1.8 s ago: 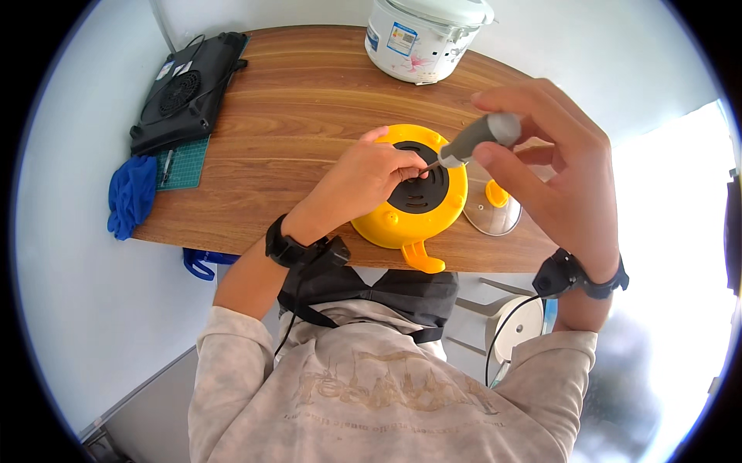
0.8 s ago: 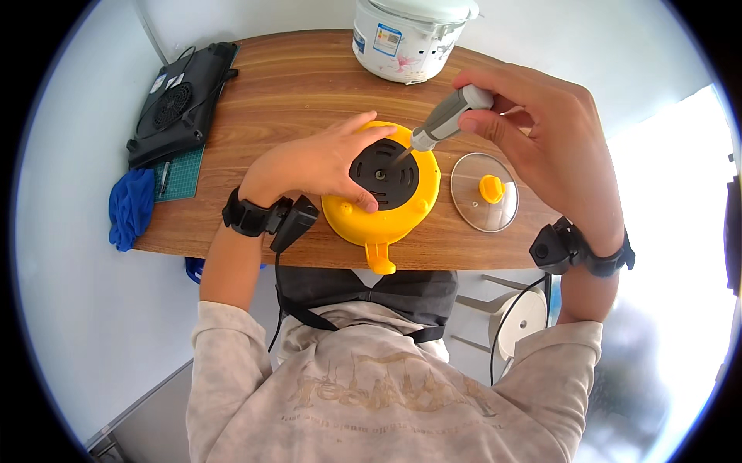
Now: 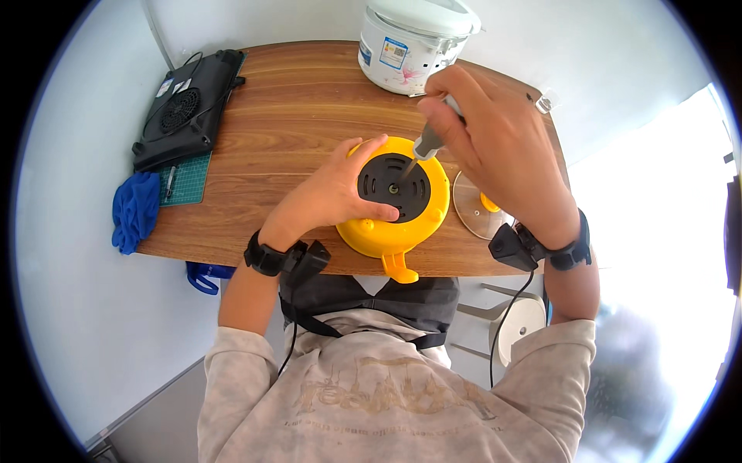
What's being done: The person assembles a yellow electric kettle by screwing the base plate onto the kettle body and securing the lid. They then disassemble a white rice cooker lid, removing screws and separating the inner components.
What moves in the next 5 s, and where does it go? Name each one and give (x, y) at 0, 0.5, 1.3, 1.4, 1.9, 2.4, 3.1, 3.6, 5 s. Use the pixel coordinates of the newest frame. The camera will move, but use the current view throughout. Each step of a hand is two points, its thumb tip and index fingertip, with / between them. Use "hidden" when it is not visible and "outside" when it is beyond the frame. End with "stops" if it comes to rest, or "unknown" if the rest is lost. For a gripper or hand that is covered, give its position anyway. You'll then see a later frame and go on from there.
grey-handled screwdriver: (431, 138) (431, 134) (441, 144) (435, 149) (435, 152) (522, 148) (485, 237) (435, 271) (466, 209)
yellow electric kettle: (393, 198) (394, 195) (396, 198) (394, 201) (398, 202) (400, 205) (400, 202) (396, 190) (332, 164)
left hand: (395, 220)/(380, 140) (397, 219)/(381, 142) (397, 220)/(381, 143) (398, 221)/(382, 143) (402, 220)/(386, 144) (401, 214)/(386, 143) (379, 178)/(383, 142) (367, 162)/(370, 131) (278, 176)/(278, 132)
right hand: (428, 109)/(442, 101) (450, 139)/(416, 98) (428, 110)/(455, 110) (421, 106)/(445, 111) (430, 93)/(450, 106) (539, 108)/(567, 116) (459, 243)/(466, 234) (420, 276)/(416, 255) (451, 158)/(434, 171)

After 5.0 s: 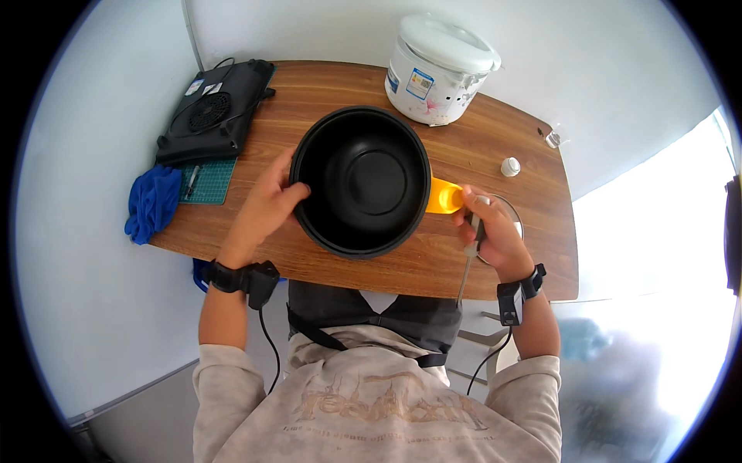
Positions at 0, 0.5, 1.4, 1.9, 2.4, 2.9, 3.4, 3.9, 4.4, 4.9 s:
grey-handled screwdriver: (477, 234) (468, 240) (509, 227) (507, 222) (527, 165) (419, 169) (413, 173) (472, 197) (438, 166) (355, 110)
yellow electric kettle: (363, 182) (364, 186) (402, 190) (395, 194) (395, 194) (395, 194) (395, 194) (398, 197) (347, 148) (291, 98)
glass lid with yellow knob: (501, 220) (501, 220) (498, 228) (493, 228) (488, 165) (392, 179) (392, 181) (398, 183) (346, 124) (294, 77)
left hand: (305, 188)/(307, 147) (318, 156)/(326, 145) (363, 136)/(362, 143) (349, 171)/(347, 154) (345, 175)/(344, 155) (341, 167)/(345, 164) (346, 171)/(347, 162) (352, 195)/(346, 170) (301, 132)/(306, 117) (258, 84)/(261, 82)
right hand: (466, 186)/(450, 197) (453, 210)/(443, 208) (494, 229)/(507, 220) (495, 229)/(501, 216) (503, 165)/(503, 147) (410, 175)/(405, 156) (404, 182)/(399, 160) (446, 192)/(450, 181) (397, 135)/(402, 144) (329, 86)/(330, 91)

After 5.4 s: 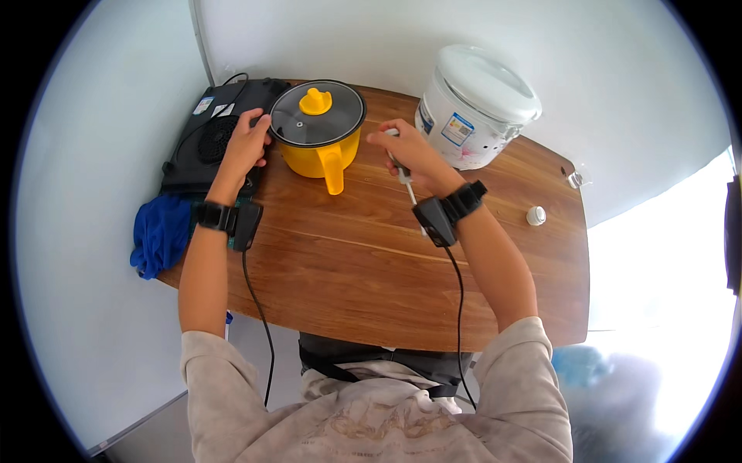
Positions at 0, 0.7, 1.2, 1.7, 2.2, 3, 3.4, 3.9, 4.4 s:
grey-handled screwdriver: (401, 168) (539, 171) (529, 151) (536, 149) (560, 177) (540, 267) (557, 293) (557, 299) (555, 319)
white rice cooker outer lid with handle: (488, 82) (488, 82) (491, 83) (494, 81) (520, 79) (457, 319) (445, 312) (433, 302) (432, 296)
left hand: (266, 118)/(263, 115) (452, 84)/(445, 89) (446, 66)/(440, 76) (449, 67)/(440, 74) (465, 76)/(448, 65) (373, 344)/(378, 346) (378, 338)/(384, 336) (371, 328)/(376, 328) (373, 322)/(379, 322)
right hand: (368, 137)/(377, 134) (544, 134)/(532, 140) (534, 109)/(525, 114) (536, 108)/(532, 111) (558, 135)/(556, 129) (518, 261)/(514, 242) (538, 281)/(537, 266) (540, 285)/(539, 272) (557, 300)/(555, 288)

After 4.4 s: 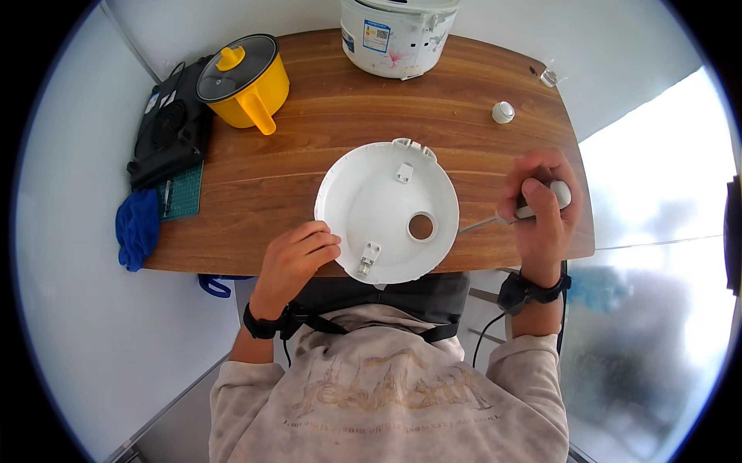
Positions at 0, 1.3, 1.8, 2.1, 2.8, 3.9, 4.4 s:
grey-handled screwdriver: (531, 208) (466, 243) (479, 241) (482, 241) (482, 250) (463, 258) (464, 266)
left hand: (329, 255)/(332, 252) (379, 286)/(357, 270) (376, 285)/(355, 275) (375, 283)/(359, 269) (374, 280)/(377, 248) stops
right hand: (527, 182)/(519, 165) (441, 240)/(439, 230) (452, 236)/(451, 223) (456, 235)/(464, 217) (465, 253)/(477, 242) (448, 263)/(459, 249) (446, 273)/(458, 256)

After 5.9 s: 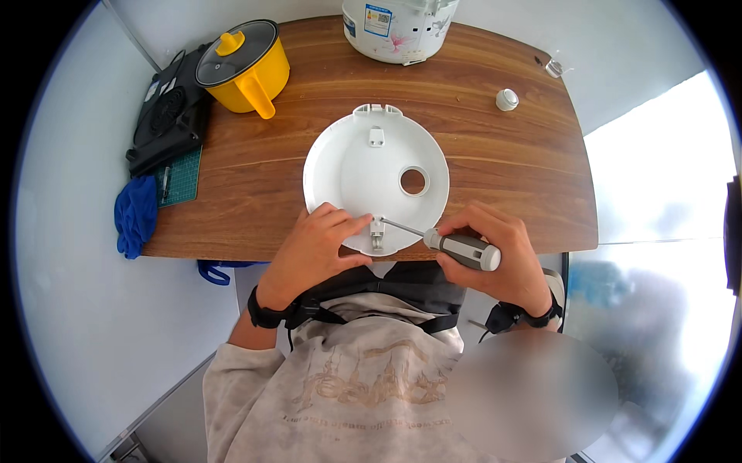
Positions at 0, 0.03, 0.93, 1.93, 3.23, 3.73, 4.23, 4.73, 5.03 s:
grey-handled screwdriver: (459, 248) (459, 248) (529, 239) hidden hidden (389, 190) (389, 158) (394, 154) (398, 155)
white rice cooker outer lid with handle: (376, 182) (376, 182) (366, 132) (413, 172) (421, 187) (357, 151) (286, 186) (247, 190) (247, 184)
left hand: (364, 262)/(369, 219) (364, 262)/(370, 219) (295, 212)/(313, 164) (354, 271)/(362, 234) (347, 277)/(364, 259) (326, 221)/(314, 170) (238, 194)/(246, 177) (202, 201)/(213, 189) (206, 195)/(204, 186)
right hand: (443, 259)/(448, 236) (443, 258)/(448, 236) (489, 213)/(494, 186) (404, 234)/(401, 197) (425, 244)/(407, 224) (358, 205)/(366, 181) (360, 166)/(347, 135) (369, 161)/(359, 132) (374, 161)/(365, 133)

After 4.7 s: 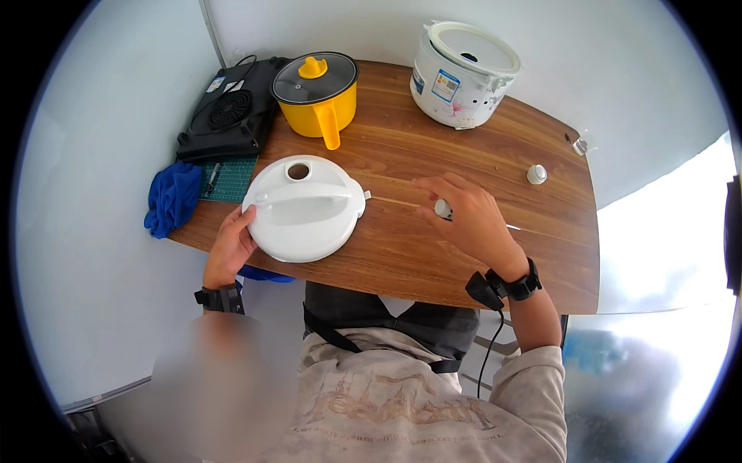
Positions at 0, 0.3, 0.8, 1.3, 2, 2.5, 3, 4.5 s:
grey-handled screwdriver: (445, 210) (447, 211) (451, 215) (467, 206) (529, 113) (521, 112) (532, 109) (533, 240)
round rice cooker inner lid with cream rim: (473, 49) (473, 49) (473, 49) (473, 49) (473, 49) (472, 50) (474, 38) (434, 206)
left hand: (252, 206)/(262, 198) (255, 202)/(252, 192) (264, 204)/(256, 186) (257, 196)/(252, 182) (421, 39)/(417, 48) (429, 42)/(427, 40) (414, 18)/(418, 25) (368, 225)/(364, 202)
right hand: (423, 211)/(420, 184) (427, 212)/(423, 186) (431, 215)/(429, 191) (448, 207)/(446, 185) (517, 68)/(516, 86) (507, 72)/(512, 76) (518, 75)/(521, 73) (511, 233)/(517, 212)

